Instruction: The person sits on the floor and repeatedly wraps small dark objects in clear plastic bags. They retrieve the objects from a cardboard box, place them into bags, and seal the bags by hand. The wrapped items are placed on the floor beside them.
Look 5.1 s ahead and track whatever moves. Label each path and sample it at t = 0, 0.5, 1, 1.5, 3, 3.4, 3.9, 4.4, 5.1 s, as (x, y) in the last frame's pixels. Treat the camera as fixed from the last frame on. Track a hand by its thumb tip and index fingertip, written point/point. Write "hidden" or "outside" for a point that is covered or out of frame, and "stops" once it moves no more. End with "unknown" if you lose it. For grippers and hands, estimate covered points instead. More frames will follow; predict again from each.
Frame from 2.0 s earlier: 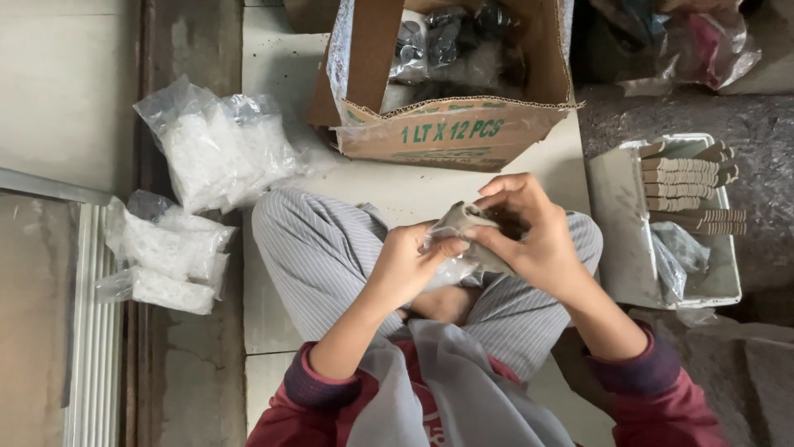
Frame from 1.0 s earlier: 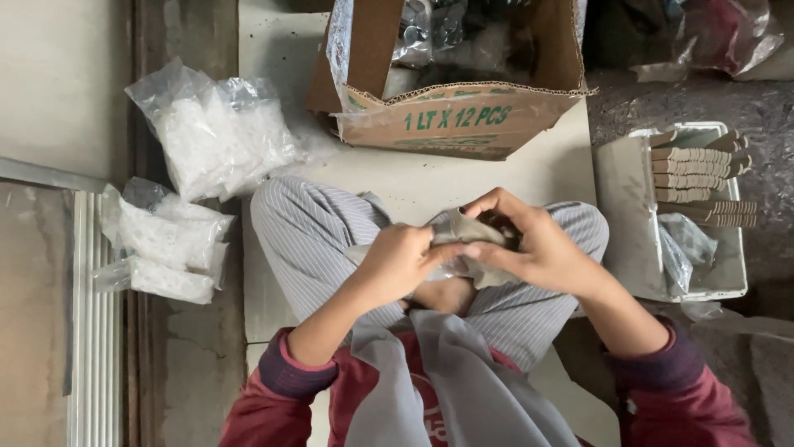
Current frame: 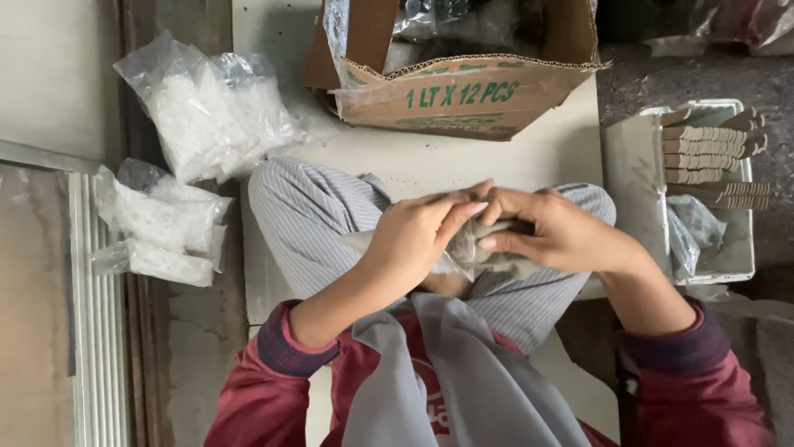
olive-grey wiping cloth: (499, 243) (497, 248) (480, 222) (496, 233) (494, 183) (497, 214) (484, 239) (431, 248) (559, 175)
clear bag of white granules: (452, 256) (455, 251) (440, 234) (458, 236) (450, 231) (439, 217) (418, 198) (398, 202) (415, 215)
left hand: (485, 205)/(477, 198) (471, 201)/(480, 167) (436, 160)/(452, 115) (470, 184)/(480, 149) (418, 208)/(442, 212) (368, 165)/(417, 143) (424, 229)/(375, 169) (355, 220)/(416, 185) (338, 208)/(393, 138)
right hand: (485, 245)/(485, 237) (479, 241)/(487, 231) (466, 277)/(464, 192) (485, 271)/(464, 216) (494, 196)/(505, 168) (471, 234)/(489, 199) (481, 258)/(493, 222) (433, 300)/(440, 214) (639, 191)/(620, 127)

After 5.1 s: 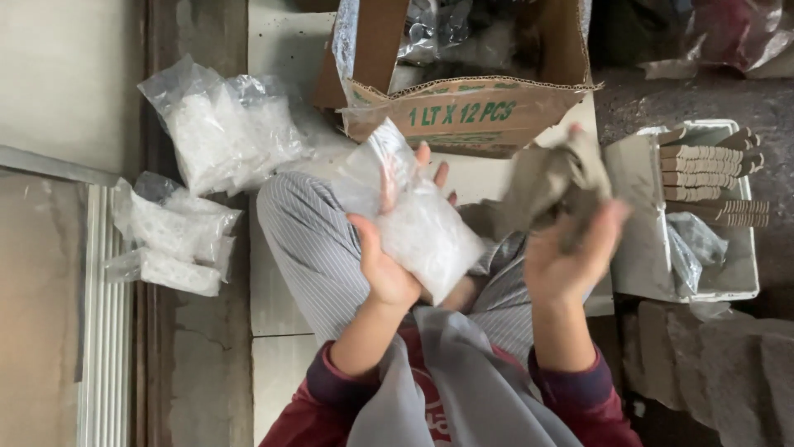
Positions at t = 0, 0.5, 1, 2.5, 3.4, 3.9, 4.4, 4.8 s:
olive-grey wiping cloth: (552, 186) (430, 207) (479, 220) (425, 262) (501, 195) (486, 236) (531, 228) (491, 242)
clear bag of white granules: (416, 223) (433, 249) (426, 215) (406, 183) (425, 190) (395, 200) (382, 204) (401, 198)
left hand: (342, 215)/(397, 151) (374, 217)/(421, 156) (352, 193)/(411, 140) (367, 199)/(417, 153) (386, 200)/(448, 145) (404, 217)/(411, 209) (393, 224)/(399, 212) (391, 212)/(401, 205)
right hand: (627, 202)/(608, 142) (438, 230)/(437, 178) (481, 219)/(471, 221) (428, 276)/(415, 243) (531, 212)/(508, 210) (471, 261)/(473, 228) (541, 244)/(529, 220) (485, 256)/(473, 255)

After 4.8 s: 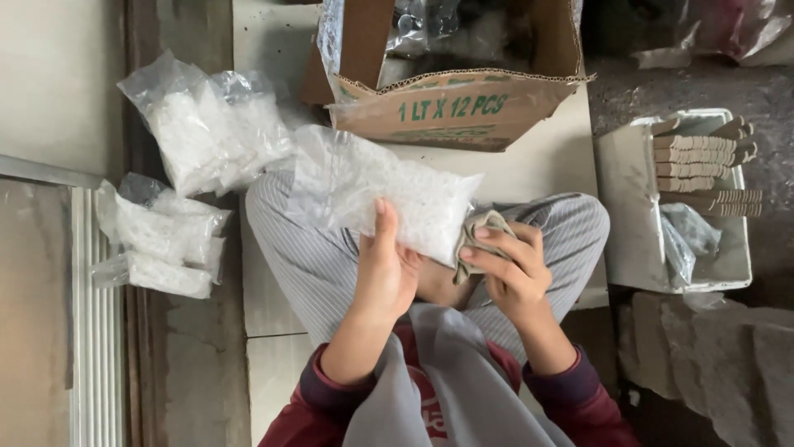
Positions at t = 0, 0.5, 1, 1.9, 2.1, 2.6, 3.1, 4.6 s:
olive-grey wiping cloth: (481, 238) (487, 233) (496, 229) (502, 201) (484, 214) (435, 236) (440, 249) (436, 250)
clear bag of white granules: (391, 195) (398, 197) (403, 202) (392, 199) (386, 200) (388, 189) (363, 211) (419, 254)
left hand: (380, 209)/(391, 201) (390, 207)/(402, 200) (397, 197)/(421, 203) (398, 203)/(393, 205) (394, 210)/(393, 202) (328, 187)/(399, 168) (343, 213)/(380, 174) (384, 236)/(444, 186)
right hand: (476, 253)/(464, 252) (478, 244)/(466, 245) (483, 240)/(466, 240) (494, 209)/(481, 203) (505, 188)/(490, 177) (431, 245)/(420, 241) (429, 274)/(418, 262) (444, 270)/(430, 249)

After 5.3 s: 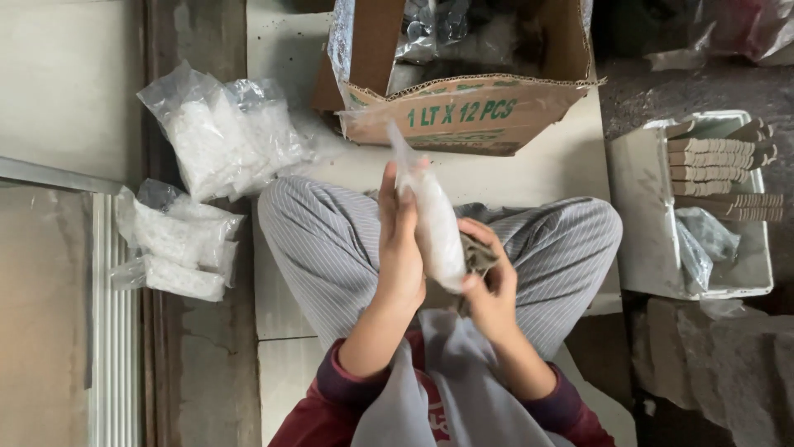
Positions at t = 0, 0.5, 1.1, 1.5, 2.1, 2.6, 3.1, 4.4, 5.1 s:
olive-grey wiping cloth: (476, 261) (491, 250) (434, 234) (437, 196) (435, 244) (461, 197) (510, 220) (449, 194) (378, 235)
clear bag of white granules: (432, 221) (421, 208) (422, 180) (439, 233) (424, 186) (422, 218) (455, 177) (410, 217) (321, 207)
left hand: (408, 192)/(390, 165) (414, 221)/(396, 174) (394, 208)/(429, 193) (429, 236)/(461, 221) (400, 202)/(440, 194) (389, 234)/(412, 230) (404, 202)/(383, 177) (363, 218)/(384, 164) (266, 210)/(251, 208)
right hand: (467, 280)/(464, 222) (484, 252)/(487, 223) (414, 274)/(430, 220) (431, 214)/(419, 168) (428, 275)/(415, 249) (469, 204)/(456, 199) (491, 230)/(506, 218) (459, 207)/(441, 210) (335, 235)/(347, 213)

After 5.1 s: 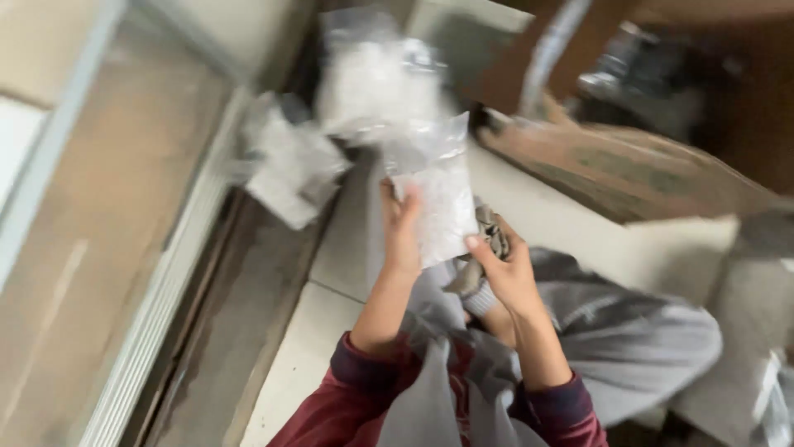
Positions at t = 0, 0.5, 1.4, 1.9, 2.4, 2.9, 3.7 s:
olive-grey wiping cloth: (484, 246) (325, 176) (415, 239) stops
clear bag of white granules: (434, 192) (264, 154) (282, 155) (261, 181) stops
open cardboard box: (645, 112) (645, 112) (645, 112) (645, 112) (635, 118) (653, 102) (670, 82)
left hand: (415, 180)/(388, 167) (254, 160)/(182, 160) (307, 173)/(271, 149) (624, 132)/(651, 91) (611, 159)/(629, 160) (642, 134)/(645, 142) (666, 167)/(670, 136)
right hand: (458, 230)/(471, 213) (288, 178)/(315, 162) (407, 286)/(398, 253) (704, 205)/(760, 165) (757, 229)/(723, 195) (659, 128)/(654, 133) (763, 139)/(777, 139)

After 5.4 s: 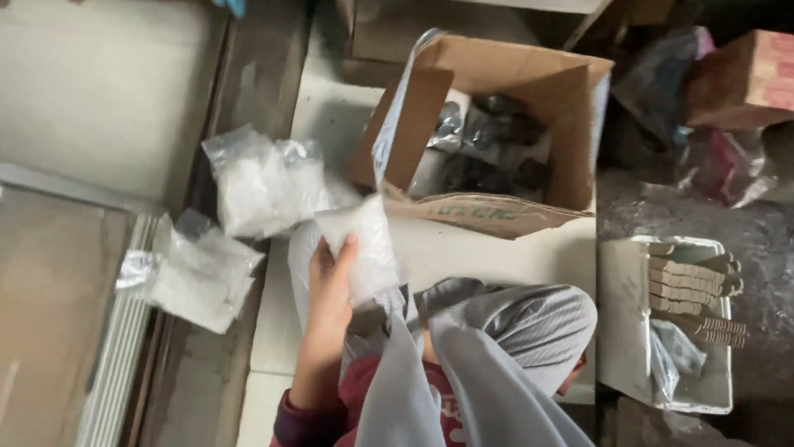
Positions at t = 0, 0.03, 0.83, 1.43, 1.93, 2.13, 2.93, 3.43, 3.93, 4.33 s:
olive-grey wiping cloth: hidden hidden (388, 290) (511, 304) (469, 274) (516, 236) (495, 238) (486, 238) (533, 258) (504, 315)
clear bag of white granules: (362, 248) (356, 252) (326, 302) (462, 268) (510, 241) (474, 273) (478, 300) (459, 235) (443, 236) (490, 253)
left hand: (361, 220)/(336, 212) (350, 227)/(331, 218) (295, 296)/(316, 283) (424, 239)/(464, 207) (452, 253)/(489, 213) (450, 273)/(479, 220) (467, 266)/(476, 215) (427, 233)/(428, 179) (456, 253)/(444, 230) (474, 274)/(511, 251)

